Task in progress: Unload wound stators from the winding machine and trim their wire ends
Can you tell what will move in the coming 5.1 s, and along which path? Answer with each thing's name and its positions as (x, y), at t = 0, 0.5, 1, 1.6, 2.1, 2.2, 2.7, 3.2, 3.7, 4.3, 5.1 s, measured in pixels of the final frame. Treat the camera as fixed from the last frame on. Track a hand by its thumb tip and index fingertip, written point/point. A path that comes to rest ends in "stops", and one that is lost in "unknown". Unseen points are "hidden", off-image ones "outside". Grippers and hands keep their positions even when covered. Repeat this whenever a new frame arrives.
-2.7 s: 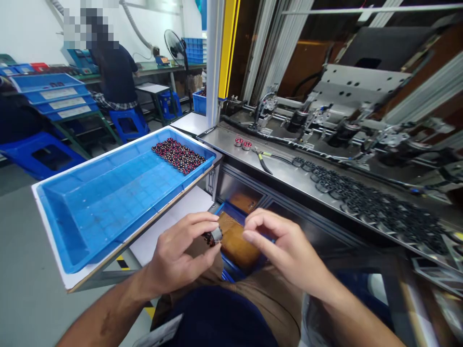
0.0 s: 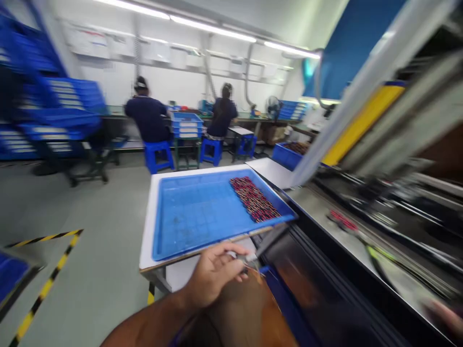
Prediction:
copper-wound stator: (248, 262) (298, 290) (309, 304) outside outside outside outside outside outside outside outside
green and black wire cutters: (376, 256) (376, 256) (383, 261) outside outside outside outside outside outside outside outside
left hand: (242, 260)/(244, 253) (298, 289)/(297, 275) (310, 299)/(311, 288) outside/(345, 339) outside outside outside outside outside outside outside

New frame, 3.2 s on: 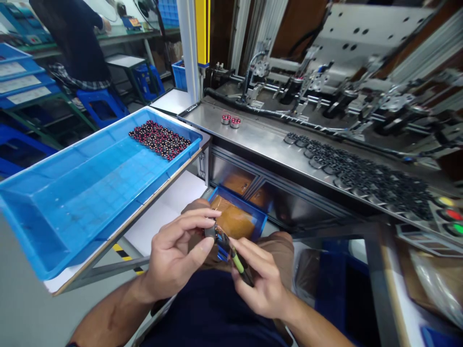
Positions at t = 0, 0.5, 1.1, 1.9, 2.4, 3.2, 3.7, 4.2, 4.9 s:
copper-wound stator: (212, 234) (215, 237) (212, 239) (209, 239) (210, 240) (206, 236) (173, 219) (89, 212) (123, 138)
green and black wire cutters: (236, 259) (235, 258) (256, 253) (247, 283) (245, 280) (263, 259) (270, 243) (260, 125) (259, 128)
left hand: (209, 241)/(214, 225) (210, 245)/(217, 230) (209, 248)/(209, 230) (202, 246)/(200, 255) (200, 249)/(197, 256) (201, 241)/(209, 236) (172, 227)/(165, 207) (100, 214)/(87, 195) (129, 136)/(124, 135)
right hand: (236, 270)/(227, 238) (235, 271)/(226, 236) (255, 268)/(245, 235) (263, 322)/(244, 267) (253, 319)/(229, 267) (258, 285)/(246, 253) (270, 265)/(257, 230) (255, 130)/(263, 126) (254, 133)/(262, 131)

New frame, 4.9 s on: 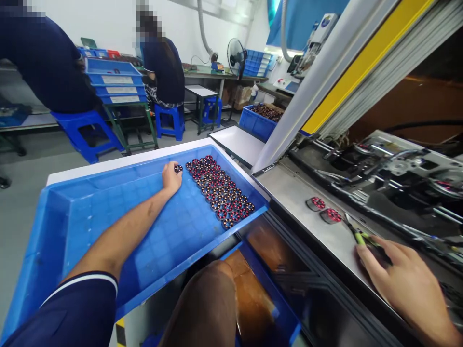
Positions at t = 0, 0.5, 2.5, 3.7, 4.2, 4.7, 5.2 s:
green and black wire cutters: (363, 238) (365, 240) (362, 251) stops
left hand: (183, 167)/(179, 163) (193, 168)/(188, 159) unknown

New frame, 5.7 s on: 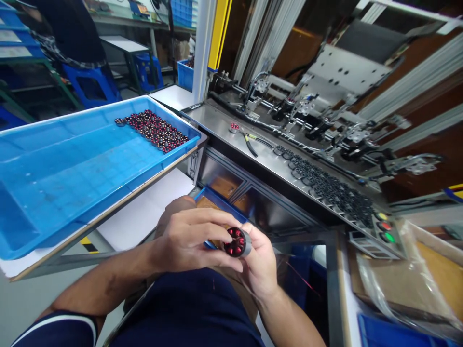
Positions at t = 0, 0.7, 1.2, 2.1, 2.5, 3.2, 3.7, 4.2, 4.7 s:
red-wound stator: (237, 242) (236, 242) (233, 243) (230, 225) (232, 227) (223, 228) (232, 234) (228, 231) (222, 227)
left hand: (242, 269)/(239, 245) (241, 268)/(236, 246) (236, 271)/(224, 244) (233, 242)/(233, 210) (234, 246)/(234, 217) (230, 240)/(233, 217) (226, 241)/(244, 220) (235, 245)/(239, 219) (225, 238)/(232, 212)
right hand: (232, 238)/(239, 245) (237, 243)/(239, 246) (233, 245)/(236, 248) (239, 242)/(243, 249) (242, 249)/(246, 260) (242, 241)/(246, 248) (238, 237)/(241, 230) (247, 227)/(246, 238) (242, 232)/(243, 240)

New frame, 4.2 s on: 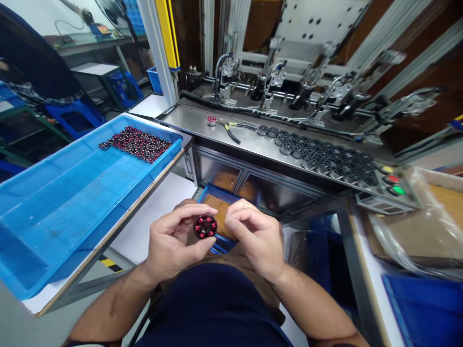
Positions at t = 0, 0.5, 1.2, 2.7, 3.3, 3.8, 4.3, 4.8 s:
red-wound stator: (205, 227) (201, 224) (205, 223) (202, 235) (212, 237) (212, 228) (215, 219) (214, 224)
left hand: (217, 238)/(213, 212) (210, 234)/(206, 207) (215, 239)/(212, 207) (215, 250)/(214, 218) (223, 259)/(224, 220) (227, 250)/(210, 209) (204, 232)/(222, 209) (190, 230)/(217, 213)
right hand: (224, 218)/(226, 228) (220, 224)/(223, 231) (221, 220)/(224, 231) (223, 249)/(225, 232) (226, 250)/(218, 254) (232, 232)/(226, 238) (234, 222)/(228, 231) (236, 225)/(229, 233)

